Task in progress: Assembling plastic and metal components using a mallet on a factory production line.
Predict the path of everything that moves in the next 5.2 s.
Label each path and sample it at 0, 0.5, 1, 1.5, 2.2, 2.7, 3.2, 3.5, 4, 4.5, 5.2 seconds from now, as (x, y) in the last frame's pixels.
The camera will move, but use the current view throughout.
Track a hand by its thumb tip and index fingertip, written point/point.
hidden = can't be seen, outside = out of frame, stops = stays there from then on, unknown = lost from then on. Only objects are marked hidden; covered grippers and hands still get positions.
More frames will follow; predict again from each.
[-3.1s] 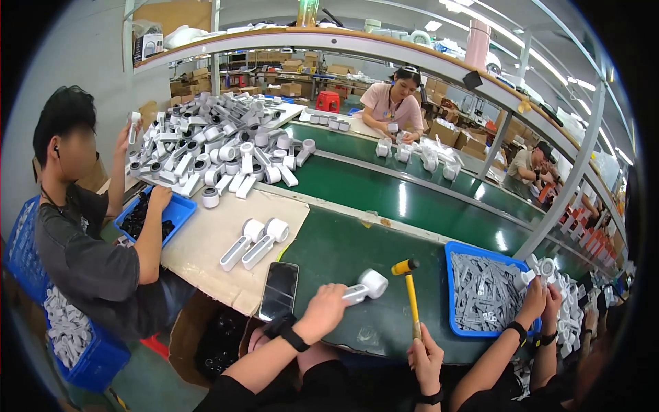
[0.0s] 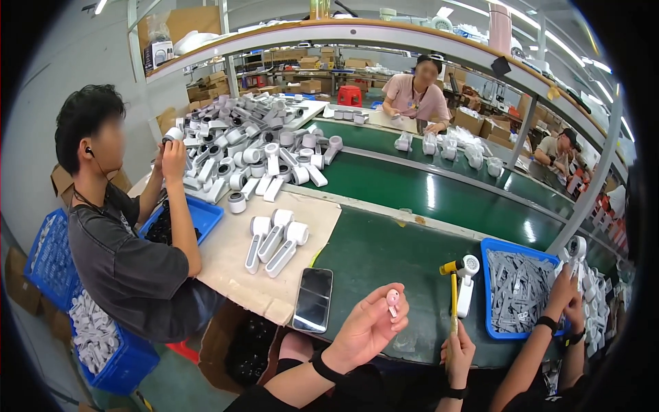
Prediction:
yellow-handled mallet: (454, 299) (430, 297) (416, 305) stops
small pink earbud: (392, 301) (350, 271) (340, 269) (341, 276) (342, 278) (343, 277) (348, 279) (350, 279) (350, 278) (357, 182) (370, 174)
left hand: (381, 300)/(402, 288) (352, 278)/(347, 262) (342, 275)/(331, 265) (344, 281)/(333, 273) (344, 282)/(335, 273) (346, 282)/(337, 273) (350, 283)/(340, 274) (352, 283)/(341, 275) (352, 283)/(342, 273) (360, 188)/(349, 177) (369, 179)/(361, 166)
right hand: (453, 334)/(455, 319) (435, 335)/(441, 318) (389, 336)/(395, 317) (352, 329)/(363, 312) (349, 331)/(359, 314) (344, 336)/(355, 318) (343, 335)/(354, 318) (346, 337)/(355, 321) (348, 337)/(355, 321) (388, 336)/(391, 331) (358, 348)/(366, 337)

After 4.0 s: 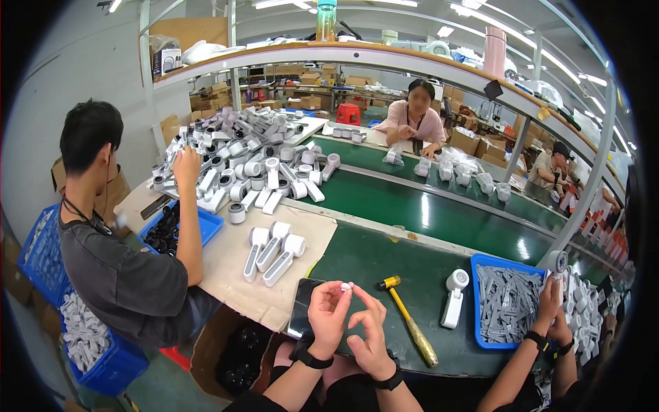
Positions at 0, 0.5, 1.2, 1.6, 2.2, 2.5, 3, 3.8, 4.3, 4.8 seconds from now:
small pink earbud: (346, 286) (355, 198) (367, 191) (369, 193) (379, 232) (388, 292) (367, 310) (372, 325) (371, 354) hidden
left hand: (348, 292)/(339, 282) (358, 204)/(348, 193) (366, 196)/(359, 183) (368, 197)/(362, 181) (380, 233)/(381, 229) (388, 294)/(387, 286) (369, 315)/(371, 307) (358, 328)/(359, 321) (359, 352)/(360, 346) (363, 381)/(366, 381)
right hand: (343, 340)/(350, 327) (381, 343)/(383, 339) (351, 355)/(360, 345) (351, 354)/(360, 345) (386, 328)/(395, 311) (390, 311)/(394, 293) (370, 325)/(372, 308) (378, 330)/(374, 314) (375, 363)/(371, 350) (558, 301)/(564, 286)

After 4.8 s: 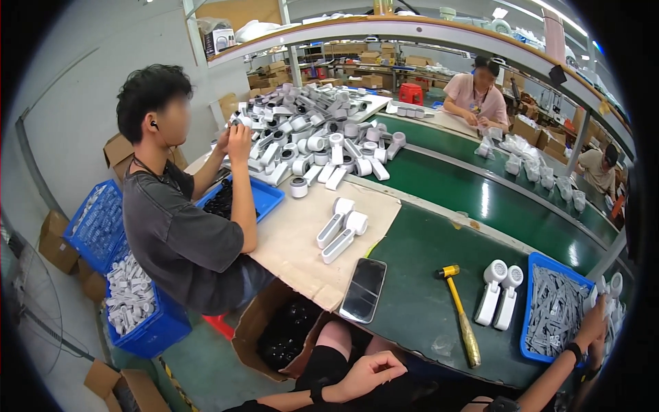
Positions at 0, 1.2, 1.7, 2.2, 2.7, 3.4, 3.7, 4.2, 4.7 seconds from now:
yellow-handled mallet: (460, 310) (460, 310) (456, 304) (504, 343) (497, 367) (459, 335) (473, 332) (454, 334) (446, 340)
white handheld fan body: (490, 291) (490, 291) (490, 291) (490, 291) (488, 284) (449, 302) (446, 305) stops
left hand: (403, 374)/(405, 374) (399, 373)/(398, 372) (396, 364)/(394, 365) (460, 344)/(466, 331) (479, 320)/(482, 308) (431, 315)/(425, 305) (430, 318)/(425, 310) stops
right hand: (601, 321)/(609, 305) (602, 316)/(608, 308) (459, 342)/(467, 317) (477, 366)/(485, 349) (477, 394)/(486, 373) (445, 378)/(455, 359) (452, 377)/(469, 354) (455, 378)/(467, 356) (452, 380)/(464, 358)

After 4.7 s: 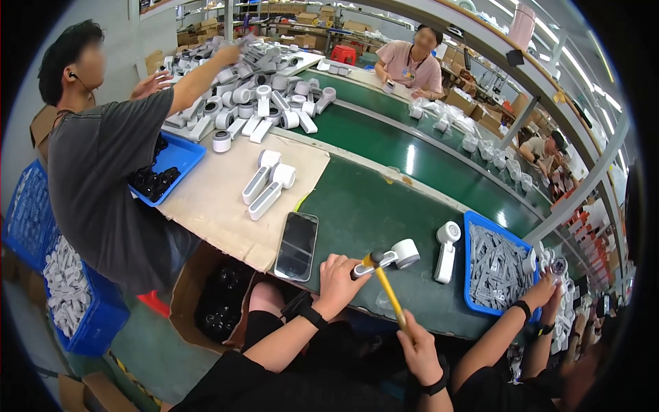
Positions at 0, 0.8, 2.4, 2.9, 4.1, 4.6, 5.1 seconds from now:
yellow-handled mallet: (390, 294) (380, 301) (413, 287) (393, 294) (404, 288) (403, 287) (464, 290)
white handheld fan body: (386, 259) (385, 262) (384, 262) (373, 261) (375, 262) (378, 258) (265, 198)
left hand: (366, 276)/(361, 265) (365, 277)/(358, 268) (363, 277)/(359, 261) (353, 275)/(348, 262) (355, 277)/(351, 266) (358, 276)/(352, 265) (254, 215)/(244, 208)
right hand: (403, 333)/(411, 310) (395, 341)/(401, 317) (413, 325)/(421, 304) (400, 337)/(410, 311) (406, 330)/(415, 307) (405, 328)/(414, 306) (448, 327)/(464, 308)

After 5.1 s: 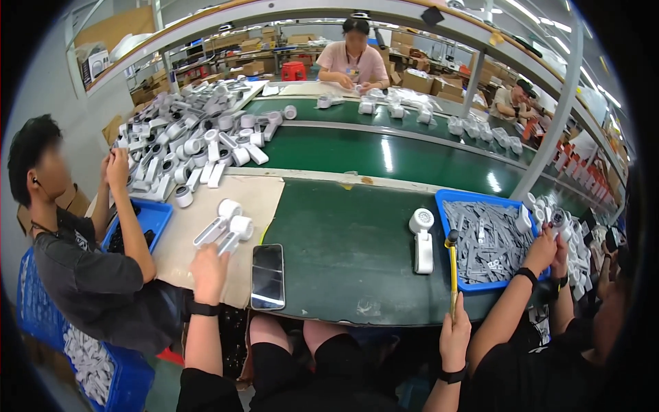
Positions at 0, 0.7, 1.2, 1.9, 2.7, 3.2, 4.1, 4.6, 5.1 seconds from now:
yellow-handled mallet: (454, 276) (430, 291) (393, 294) (391, 293) (377, 300) (375, 305) (397, 293) (377, 305) (372, 312)
white handheld fan body: (422, 240) (415, 236) (370, 270) (365, 271) (361, 273) (361, 274) stops
left hand: (229, 255)/(218, 251) (399, 262)/(395, 242) (353, 284)/(347, 276) (354, 284)/(345, 278) (350, 294)/(342, 282) (350, 292)/(343, 283) stops
right hand: (448, 317)/(461, 293) (426, 332)/(438, 309) (403, 339)/(408, 313) (408, 340)/(411, 314) (402, 343)/(399, 319) (401, 339)/(397, 315) (414, 339)/(417, 314) (404, 344)/(404, 320) (401, 351)/(397, 326)

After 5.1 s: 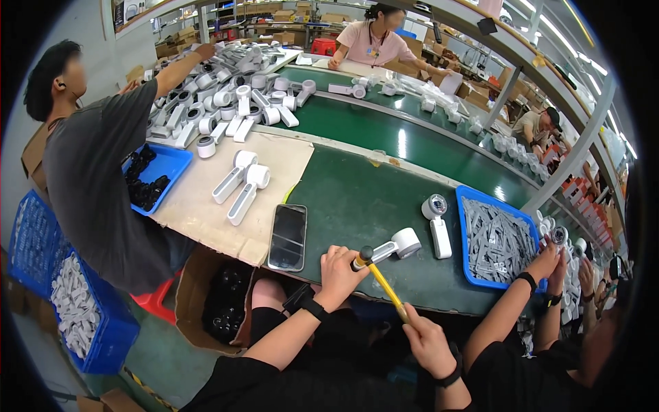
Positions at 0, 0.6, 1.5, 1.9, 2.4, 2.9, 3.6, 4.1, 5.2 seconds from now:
yellow-handled mallet: (386, 287) (379, 292) (417, 271) (424, 268) (399, 276) (407, 271) (386, 283) (364, 288) (399, 273)
white handheld fan body: (386, 250) (385, 251) (386, 251) (378, 258) (367, 253) (369, 253) (364, 254) (368, 251) (371, 249)
left hand: (368, 266)/(362, 260) (369, 266)/(360, 260) (369, 267)/(363, 259) (348, 251)/(360, 253) (353, 267)/(346, 256) (353, 267)/(346, 258) (351, 269)/(344, 259) (350, 269)/(342, 258) (356, 265)/(352, 251)
right hand: (408, 330)/(408, 305) (405, 330)/(404, 306) (423, 312)/(429, 289) (426, 319)/(432, 294) (411, 322)/(416, 297) (413, 319)/(420, 294) (404, 325)/(405, 300) (390, 327)/(390, 302) (410, 317)/(415, 295)

